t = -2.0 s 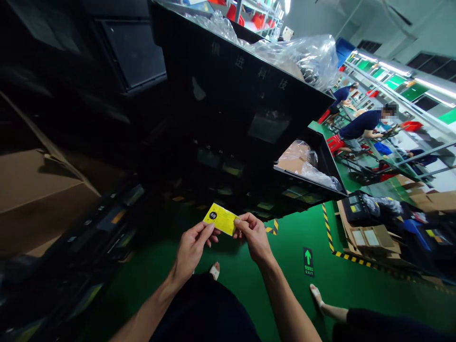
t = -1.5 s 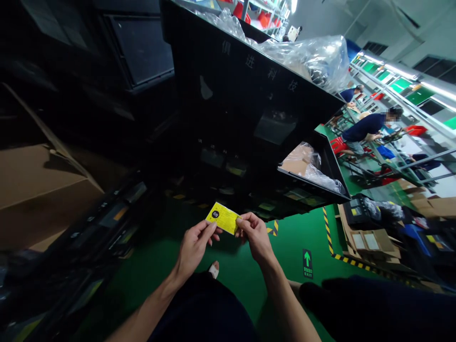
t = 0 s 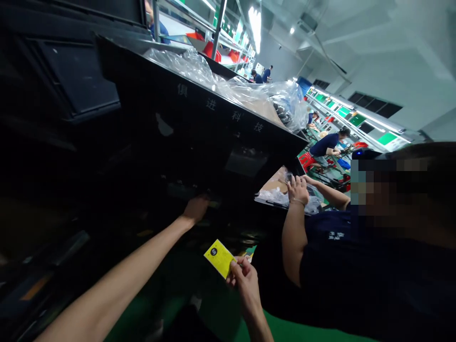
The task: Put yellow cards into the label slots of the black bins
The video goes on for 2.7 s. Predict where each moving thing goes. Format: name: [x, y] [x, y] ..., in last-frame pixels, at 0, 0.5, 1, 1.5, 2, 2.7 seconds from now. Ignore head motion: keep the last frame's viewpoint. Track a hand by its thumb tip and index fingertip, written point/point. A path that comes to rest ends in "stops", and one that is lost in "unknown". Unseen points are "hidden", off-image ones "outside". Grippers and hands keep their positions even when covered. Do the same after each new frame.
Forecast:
yellow card with black circle: [220, 258] [236, 254] [234, 257] [227, 261] [225, 266] [226, 262]
right hand: [233, 258]/[230, 263] [248, 253]/[243, 261] [245, 256]/[241, 263] [238, 262]/[236, 265] [236, 269]/[235, 272] [239, 264]/[237, 267]

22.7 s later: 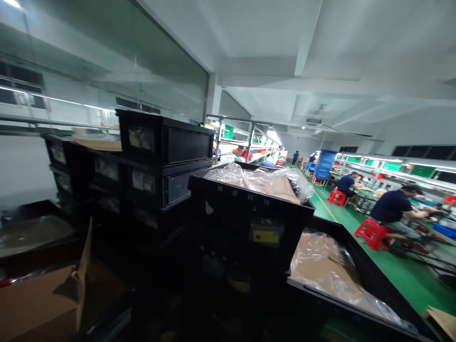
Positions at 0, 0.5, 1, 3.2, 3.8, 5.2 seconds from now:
yellow card with black circle: hidden outside outside outside [211, 332] [240, 308]
larger yellow card: hidden hidden hidden hidden outside [229, 336]

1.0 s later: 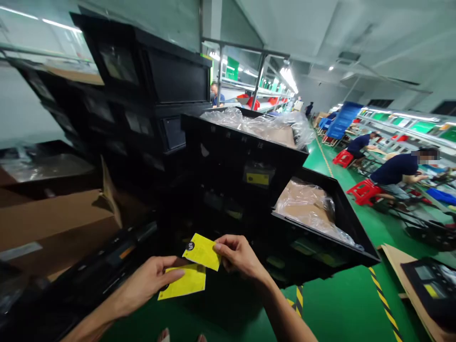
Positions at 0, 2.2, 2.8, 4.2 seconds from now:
yellow card with black circle: [203, 252] [194, 236] [202, 231] [226, 221]
larger yellow card: hidden hidden [189, 246] [215, 234]
right hand: [211, 247]/[211, 253] [206, 237]/[202, 237] [207, 228]/[208, 232] [227, 220]/[232, 222]

